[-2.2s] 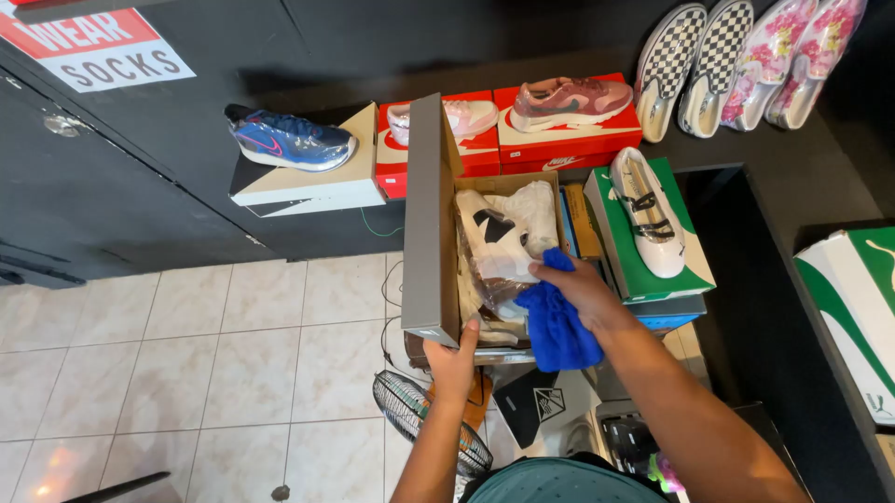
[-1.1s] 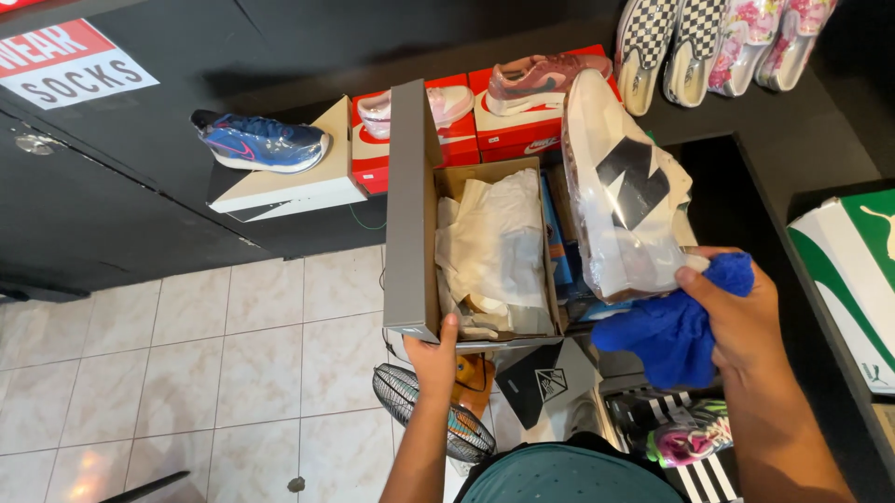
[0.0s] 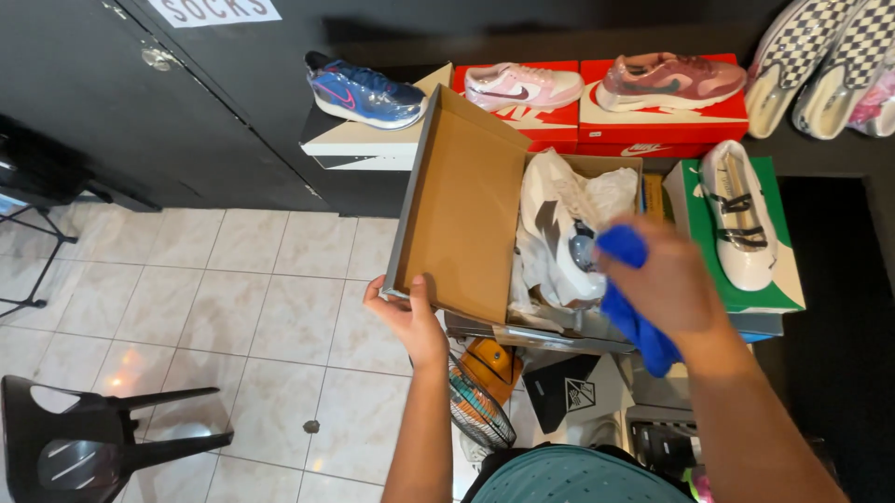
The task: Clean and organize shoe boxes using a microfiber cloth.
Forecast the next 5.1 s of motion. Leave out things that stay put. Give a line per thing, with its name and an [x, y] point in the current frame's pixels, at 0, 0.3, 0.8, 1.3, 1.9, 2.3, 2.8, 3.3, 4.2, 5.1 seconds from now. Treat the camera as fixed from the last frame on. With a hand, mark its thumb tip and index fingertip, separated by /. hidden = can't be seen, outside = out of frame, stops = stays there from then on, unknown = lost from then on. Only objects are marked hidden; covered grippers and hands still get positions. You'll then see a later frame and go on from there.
blue microfiber cloth: [633, 300] [449, 257] [462, 173] [480, 197] [495, 177] [488, 219] [654, 278] [620, 295] [741, 368] [629, 354]
grey New Balance shoe box: [510, 238] [514, 230] [518, 231] [523, 225] [525, 226] [524, 225] [521, 222] [529, 219] [576, 236] [587, 228]
cream New Balance sneaker: [562, 231] [572, 209] [572, 209] [572, 209] [572, 209] [572, 209] [572, 209] [583, 201] [775, 229] [632, 214]
left hand: [414, 283]/[385, 282] [394, 291]/[382, 283] [417, 288]/[400, 281] [415, 291]/[400, 282] [419, 295]/[404, 286] [419, 292]/[404, 283] [440, 285]/[412, 271] [461, 278]/[424, 262] [631, 328]/[636, 292] [568, 298]/[525, 255]
right hand: [595, 268]/[610, 233] [430, 265]/[422, 224] [442, 180]/[440, 154] [465, 205]/[471, 174] [486, 181]/[495, 155] [485, 227]/[476, 201] [682, 212]/[650, 240] [599, 248]/[601, 235] [730, 305]/[745, 280] [623, 317]/[634, 284]

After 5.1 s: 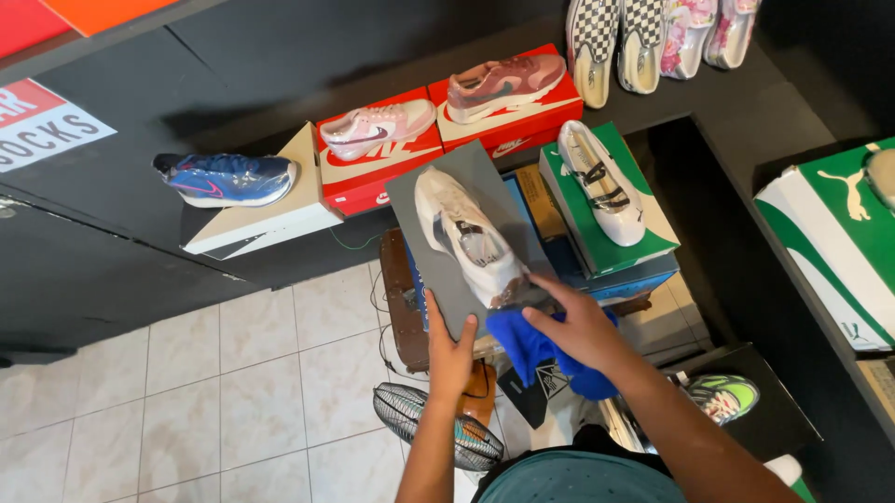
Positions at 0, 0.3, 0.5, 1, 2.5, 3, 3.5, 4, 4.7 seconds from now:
blue microfiber cloth: [543, 349] [568, 347] [586, 365] [562, 342] [654, 260] [650, 259] [627, 318] [623, 348] [484, 262]
grey New Balance shoe box: [468, 245] [483, 243] [484, 241] [475, 233] [478, 233] [480, 235] [492, 276] [477, 313] [337, 370]
cream New Balance sneaker: [468, 238] [486, 233] [491, 231] [485, 223] [490, 202] [489, 208] [497, 238] [474, 290] [311, 351]
white Puma flat with black straps: [601, 183] [601, 183] [601, 183] [601, 183] [614, 172] [621, 176] [622, 185] stops
left hand: [474, 315]/[425, 287] [520, 328]/[472, 302] [461, 290]/[418, 269] [411, 251]/[365, 242] [439, 286]/[398, 303] [432, 274]/[397, 282] [409, 309]/[413, 321] [403, 393]/[407, 378] [308, 485]/[305, 461]
right hand: [524, 318]/[528, 281] [569, 304]/[613, 269] [565, 308]/[590, 282] [535, 299]/[560, 267] [613, 219]/[632, 202] [608, 221]/[624, 201] [596, 266]/[593, 272] [590, 304]/[576, 285] [437, 280]/[422, 250]

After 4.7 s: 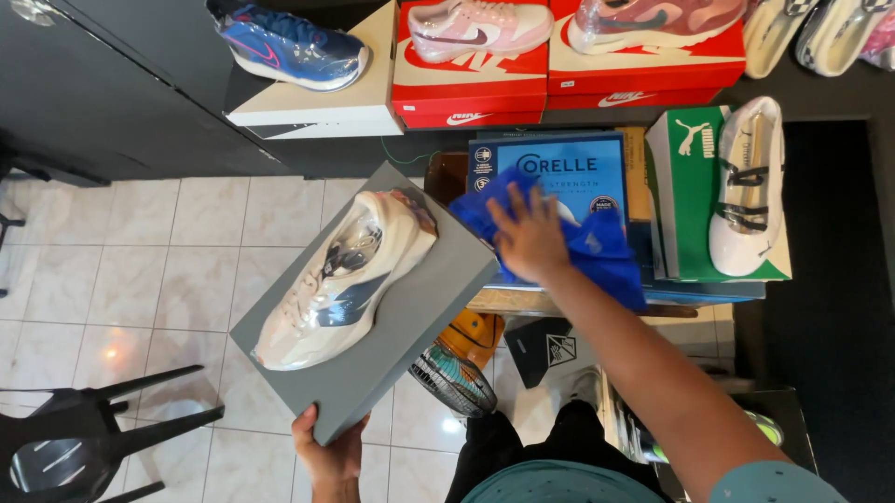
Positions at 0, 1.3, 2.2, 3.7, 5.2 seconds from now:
blue microfiber cloth: [552, 231] [517, 170] [639, 197] [560, 162] [641, 321]
grey New Balance shoe box: [364, 300] [352, 299] [393, 300] [371, 306] [561, 224]
cream New Balance sneaker: [344, 279] [330, 279] [375, 278] [349, 285] [546, 187]
left hand: [314, 408]/[313, 380] [298, 388]/[297, 368] [337, 389]/[335, 368] [315, 392]/[317, 371] [474, 237]/[458, 218]
right hand: [493, 234]/[487, 196] [490, 176]/[505, 140] [638, 174]/[613, 192] [530, 136]/[535, 133] [667, 253]/[682, 233]

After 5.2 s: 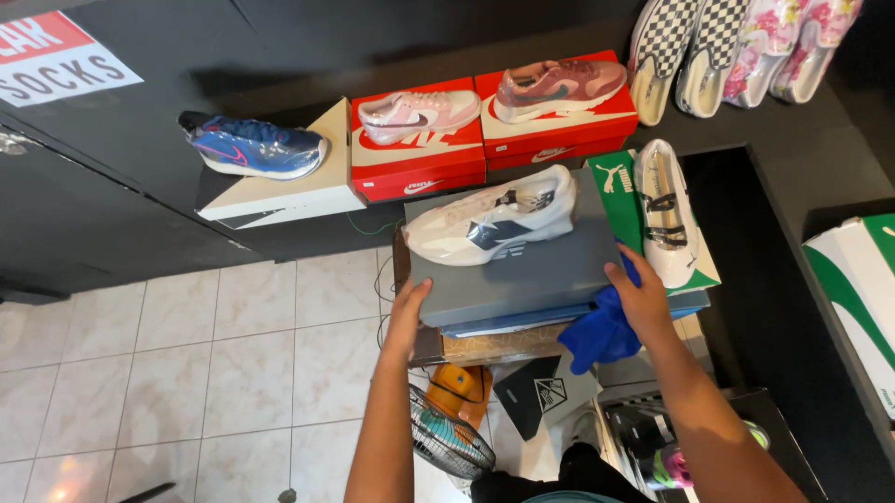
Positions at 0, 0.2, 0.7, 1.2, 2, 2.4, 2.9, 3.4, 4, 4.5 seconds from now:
blue microfiber cloth: [601, 328] [597, 325] [675, 297] [665, 294] [676, 468] [602, 321] [583, 295] [561, 317] [580, 311] [584, 342]
white Puma flat with black straps: [666, 212] [666, 212] [660, 200] [661, 208] [546, 331] [540, 337] [540, 354] [509, 369] [572, 361] [515, 382]
left hand: [438, 273]/[423, 262] [437, 252]/[379, 211] [462, 246]/[449, 206] [469, 242]/[447, 203] [505, 302]/[599, 309] [512, 322]/[568, 309] [510, 336]/[551, 317] [480, 350]/[514, 323] [577, 415]/[535, 325] [608, 438]/[570, 364]
right hand: [608, 263]/[618, 245] [603, 262]/[613, 245] [688, 231]/[712, 221] [650, 247]/[679, 242] [673, 413]/[646, 365] [564, 377]/[565, 317] [562, 349]/[549, 305] [537, 390]/[539, 335] [610, 324]/[589, 302] [599, 377]/[605, 319]

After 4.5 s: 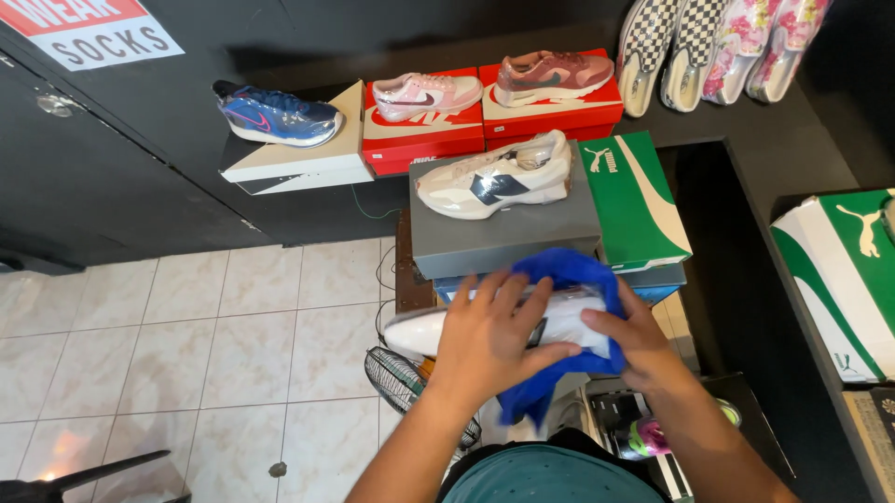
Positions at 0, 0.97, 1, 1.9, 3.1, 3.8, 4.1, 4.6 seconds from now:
blue microfiber cloth: [566, 286] [538, 233] [530, 245] [494, 233] [561, 307] [641, 198] [688, 285] [675, 182]
white Puma flat with black straps: [503, 328] [493, 328] [486, 326] [504, 335] [494, 272] [612, 292] [638, 293] [600, 304]
left hand: [577, 345]/[548, 283] [475, 306]/[488, 270] [466, 304]/[484, 267] [491, 286]/[467, 242] [447, 269]/[476, 250] [609, 291]/[590, 250] [633, 274]/[613, 248] [591, 290]/[566, 267]
right hand: [577, 314]/[587, 269] [511, 344]/[506, 286] [501, 355]/[489, 297] [482, 298]/[451, 283] [579, 303]/[525, 290] [666, 227]/[655, 208] [708, 268]/[708, 258] [685, 160]/[690, 141]

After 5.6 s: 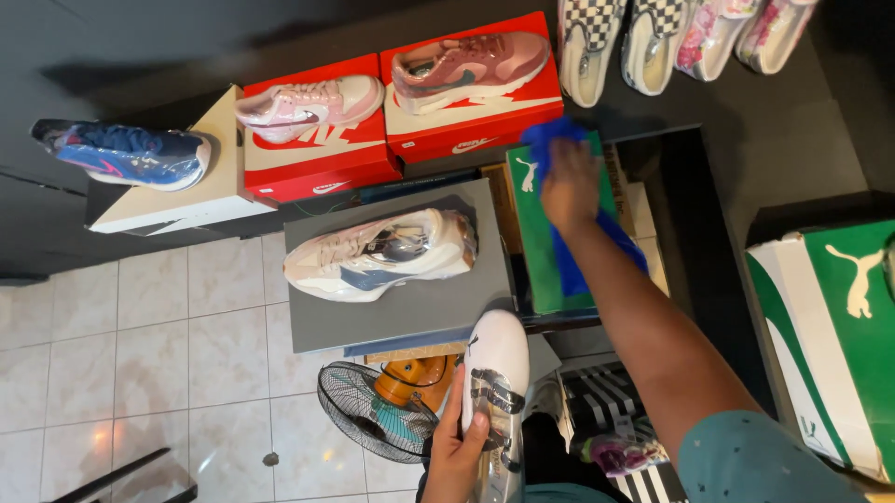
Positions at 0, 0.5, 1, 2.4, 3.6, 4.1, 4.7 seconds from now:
blue microfiber cloth: [576, 210] [562, 201] [567, 196] [658, 310] [644, 320] [636, 279] [621, 195]
white Puma flat with black straps: [495, 412] [505, 416] [511, 421] [585, 323] [591, 221] [590, 230] [588, 230]
left hand: [482, 411]/[460, 369] [489, 412]/[470, 370] [498, 417]/[475, 374] [582, 312]/[552, 274] [550, 254]/[535, 236] [562, 274]/[524, 261] [558, 271]/[530, 259]
right hand: [553, 178]/[555, 141] [521, 179]/[516, 158] [536, 267]/[531, 227] [680, 270]/[670, 274] [622, 265]/[627, 270] [667, 250]/[653, 232] [615, 159]/[619, 150]

